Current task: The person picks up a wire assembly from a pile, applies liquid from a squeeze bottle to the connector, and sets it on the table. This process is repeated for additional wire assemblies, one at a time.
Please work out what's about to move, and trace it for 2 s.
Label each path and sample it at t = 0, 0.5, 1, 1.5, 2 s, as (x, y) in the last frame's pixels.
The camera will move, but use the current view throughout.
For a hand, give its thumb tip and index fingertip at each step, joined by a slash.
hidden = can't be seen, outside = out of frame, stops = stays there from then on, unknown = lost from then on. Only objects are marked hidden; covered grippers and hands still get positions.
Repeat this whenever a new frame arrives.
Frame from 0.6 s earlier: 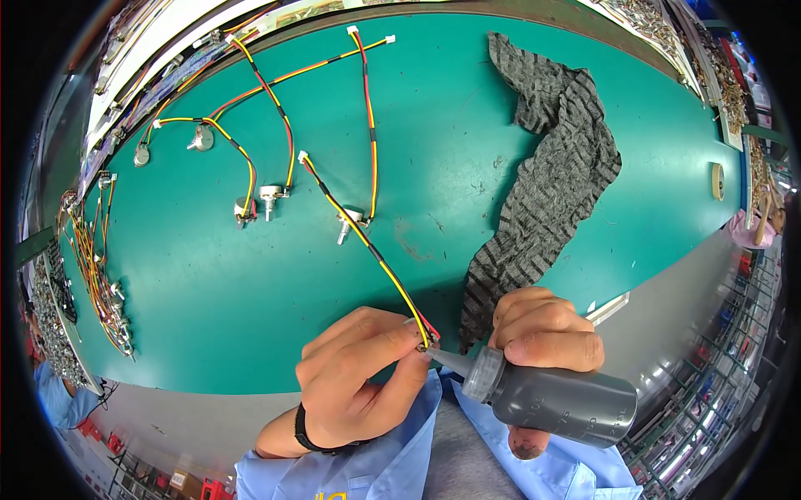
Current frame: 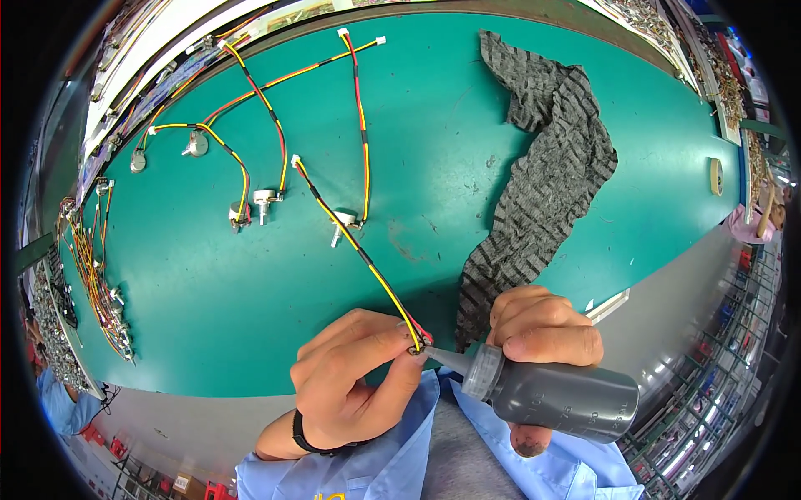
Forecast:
dark gray squeeze bottle: (548, 396) (548, 394) (551, 392) (562, 377) (596, 386)
potentiometer wire assembly: (372, 265) (369, 268) (365, 270) (360, 271) (366, 295)
left hand: (409, 346)/(403, 333) (410, 348)/(398, 332) (413, 348)/(398, 335) (407, 348)/(388, 335) (401, 378)/(384, 365)
right hand: (503, 473)/(518, 350) (499, 467)/(516, 348) (503, 465)/(524, 346) (498, 448)/(539, 317) (562, 473)/(592, 314)

